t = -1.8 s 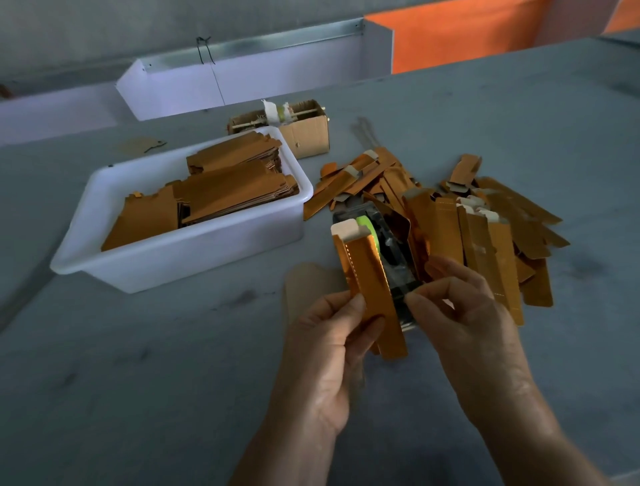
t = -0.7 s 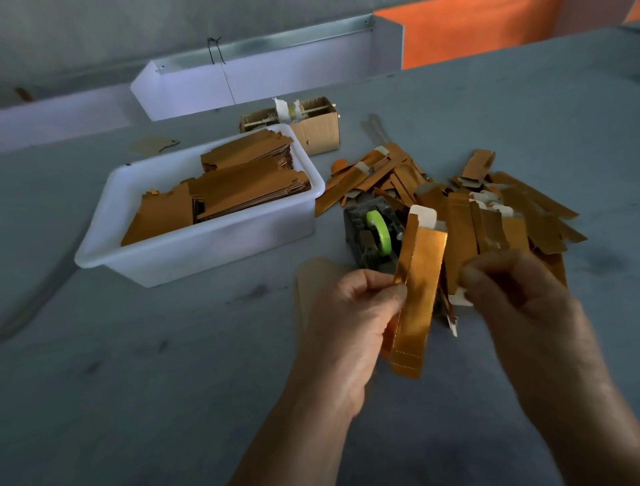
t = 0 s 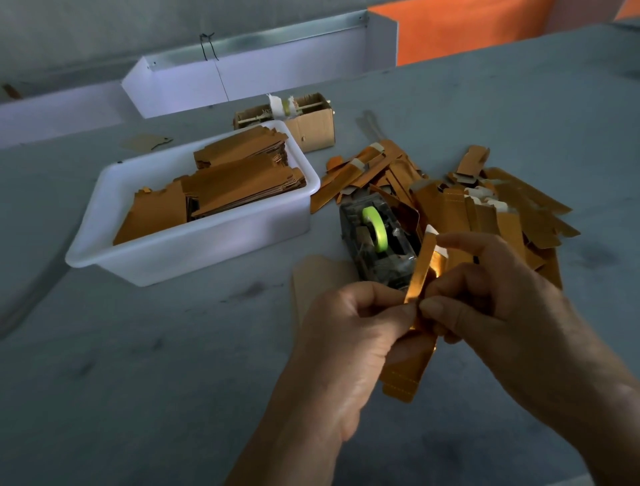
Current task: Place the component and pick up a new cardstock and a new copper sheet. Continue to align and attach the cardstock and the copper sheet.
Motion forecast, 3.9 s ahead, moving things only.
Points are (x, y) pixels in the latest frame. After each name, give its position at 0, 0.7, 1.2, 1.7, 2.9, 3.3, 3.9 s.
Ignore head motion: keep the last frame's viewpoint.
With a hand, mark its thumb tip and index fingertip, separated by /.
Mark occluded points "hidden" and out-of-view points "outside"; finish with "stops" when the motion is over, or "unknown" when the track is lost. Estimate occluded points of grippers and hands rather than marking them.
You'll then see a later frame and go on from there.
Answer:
copper foil carton blank: (418, 316) (418, 304) (407, 322) (463, 240) (470, 244) stops
copper foil carton blank: (318, 279) (318, 279) (318, 279) (318, 279) (355, 308) (355, 294) (362, 310)
left hand: (417, 306)/(428, 307) (400, 293)/(421, 314) (389, 296)/(412, 318) (335, 300)/(297, 299) (377, 312)/(356, 286) (362, 293)/(364, 288) (368, 303)/(363, 333)
right hand: (413, 305)/(426, 237) (397, 296)/(429, 237) (399, 301)/(401, 282) (488, 209)/(502, 174) (375, 311)/(374, 313) (357, 305)/(362, 303) (366, 311)/(370, 310)

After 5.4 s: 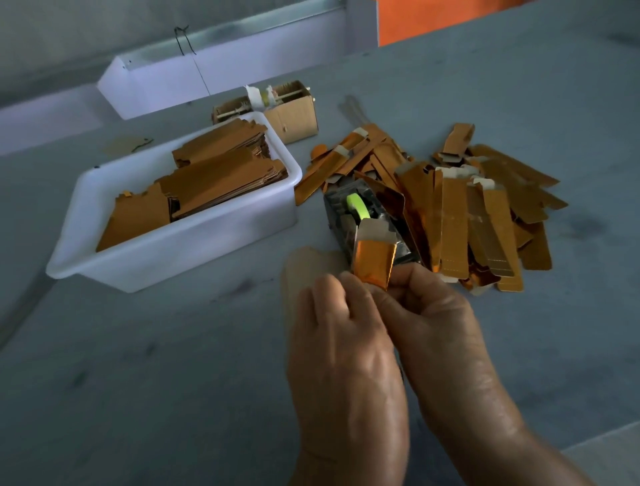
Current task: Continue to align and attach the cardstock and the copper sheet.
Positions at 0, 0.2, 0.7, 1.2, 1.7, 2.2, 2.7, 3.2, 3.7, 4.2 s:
copper foil carton blank: (372, 276) (374, 283) (361, 317) (358, 284) (385, 278) (381, 269) (389, 267) (385, 289) (392, 295) (389, 284)
left hand: (359, 348)/(349, 300) (360, 320)/(363, 304) (358, 309)/(356, 303) (344, 275)/(345, 284) (368, 266)/(373, 276) (376, 262)/(373, 271) (381, 255)/(381, 261) (384, 282)/(382, 282) (394, 282)/(398, 288) (373, 286)/(386, 289)
right hand: (355, 288)/(358, 290) (365, 280)/(353, 292) (356, 281)/(348, 300) (393, 242)/(394, 258) (385, 239)/(383, 252) (398, 266)/(406, 279) (417, 266)/(418, 271) (406, 293)/(373, 279) (382, 286)/(397, 237) (370, 280)/(398, 249)

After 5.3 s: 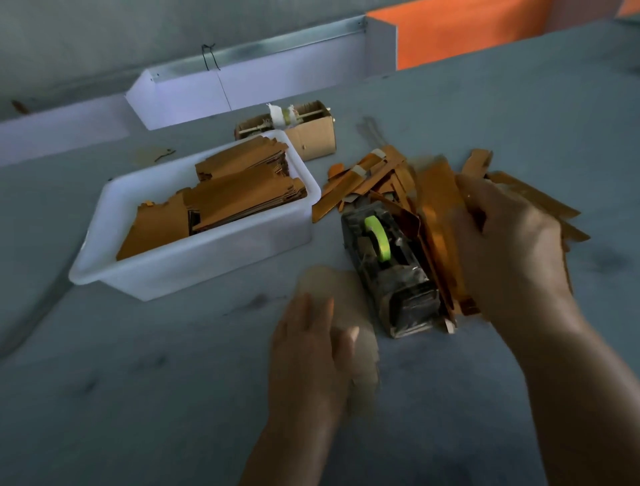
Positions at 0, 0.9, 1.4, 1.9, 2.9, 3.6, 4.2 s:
copper foil carton blank: (443, 222) (446, 253) stops
copper foil carton blank: (342, 311) (311, 284) (350, 312) (348, 313) (375, 348) (390, 319) (383, 356)
left hand: (347, 317)/(326, 283) (285, 284)/(294, 281) (375, 313)/(353, 297) (367, 316)/(364, 306) (375, 328)/(370, 327) (375, 377)/(375, 353) (378, 358)/(376, 351)
right hand: (461, 199)/(450, 195) (416, 266)/(408, 256) (373, 316)/(380, 291) (349, 323)/(375, 309) (375, 309)/(372, 308) (373, 309)/(375, 315) (370, 307)/(368, 323)

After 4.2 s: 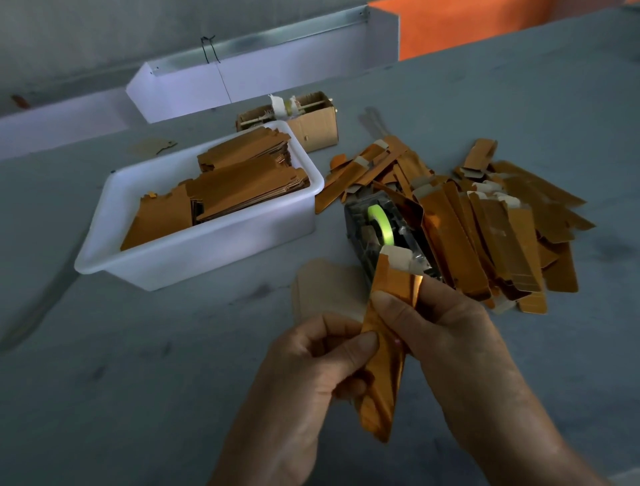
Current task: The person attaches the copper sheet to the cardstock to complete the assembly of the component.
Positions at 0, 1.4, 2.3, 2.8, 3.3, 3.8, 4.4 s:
copper foil carton blank: (388, 341) (380, 286) (414, 274) (416, 299) (417, 301) (416, 295) (413, 311)
left hand: (383, 342)/(381, 336) (378, 289)/(383, 291) (409, 271)/(409, 271) (408, 291)/(417, 288) (422, 299)/(429, 299) (401, 299)/(422, 304) (392, 304)/(392, 294)
right hand: (375, 293)/(373, 309) (419, 279)/(422, 290) (452, 274)/(445, 280) (424, 305)/(399, 261) (407, 297)/(430, 268) (395, 299)/(421, 275) (403, 302)/(408, 305)

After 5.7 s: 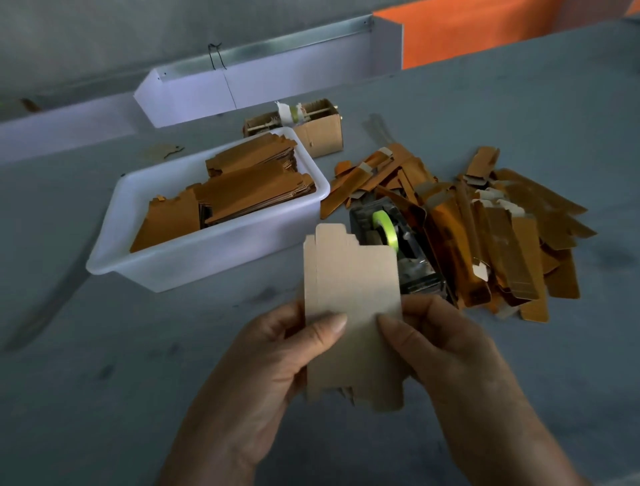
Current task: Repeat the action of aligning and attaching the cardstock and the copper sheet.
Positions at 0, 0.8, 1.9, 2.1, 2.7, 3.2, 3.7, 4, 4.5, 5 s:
copper foil carton blank: (472, 230) (472, 230) (472, 230) (472, 230) (472, 230) (504, 209) (493, 200) (441, 212) stops
copper foil carton blank: (353, 315) (363, 311) (400, 314) (405, 302) (401, 343) (355, 294) (396, 284) (392, 285) (408, 281) (426, 263)
left hand: (360, 337)/(357, 316) (381, 305)/(381, 337) (374, 337)/(375, 309) (378, 366)/(375, 328) (390, 355)/(397, 353) (346, 289)/(349, 296) (380, 278)/(391, 288) (378, 281)/(388, 292) (397, 274)/(401, 285) (413, 273)/(414, 285)
right hand: (386, 320)/(375, 306) (383, 323)/(375, 316) (396, 311)/(378, 302) (396, 308)/(378, 309) (397, 309)/(377, 311) (420, 262)/(421, 278) (403, 266)/(404, 272) (426, 276)/(425, 282) (424, 293)/(426, 299) (441, 301)/(440, 298)

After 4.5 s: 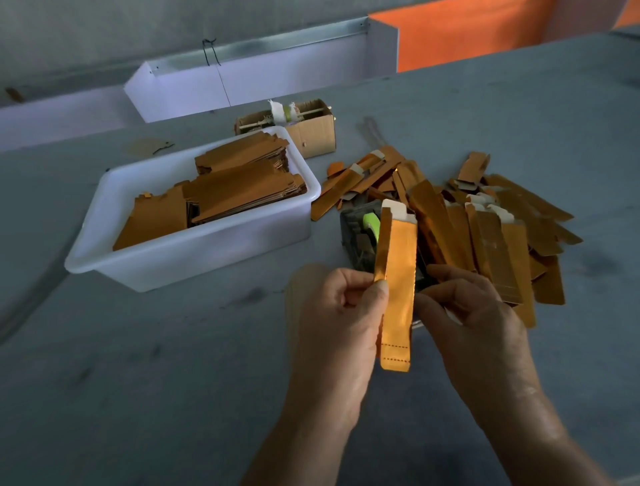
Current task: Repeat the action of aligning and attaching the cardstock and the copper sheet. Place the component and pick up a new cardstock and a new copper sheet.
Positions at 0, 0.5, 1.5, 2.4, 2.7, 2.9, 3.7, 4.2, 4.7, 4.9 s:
copper foil carton blank: (396, 287) (416, 269) (407, 323) (406, 311) (407, 305) (470, 225) (422, 215) stops
copper foil carton blank: (304, 286) (304, 286) (304, 286) (304, 286) (304, 286) (304, 286) (296, 308) (313, 315) (305, 319) (322, 322)
left hand: (386, 279)/(390, 290) (401, 278)/(403, 291) (405, 316)/(420, 315) (388, 311)/(395, 321) (360, 299)/(366, 320) (336, 310)/(305, 288) (277, 303)/(278, 307) (342, 329)/(331, 300) (359, 314)/(354, 300) (361, 308)/(371, 332)
right hand: (412, 298)/(414, 304) (429, 306)/(428, 303) (408, 321)/(421, 280) (391, 336)/(426, 288) (397, 287)/(397, 269) (473, 201)/(474, 185) (456, 248)/(453, 231) (358, 317)/(355, 294) (352, 310)/(363, 304) (360, 302)/(358, 309)

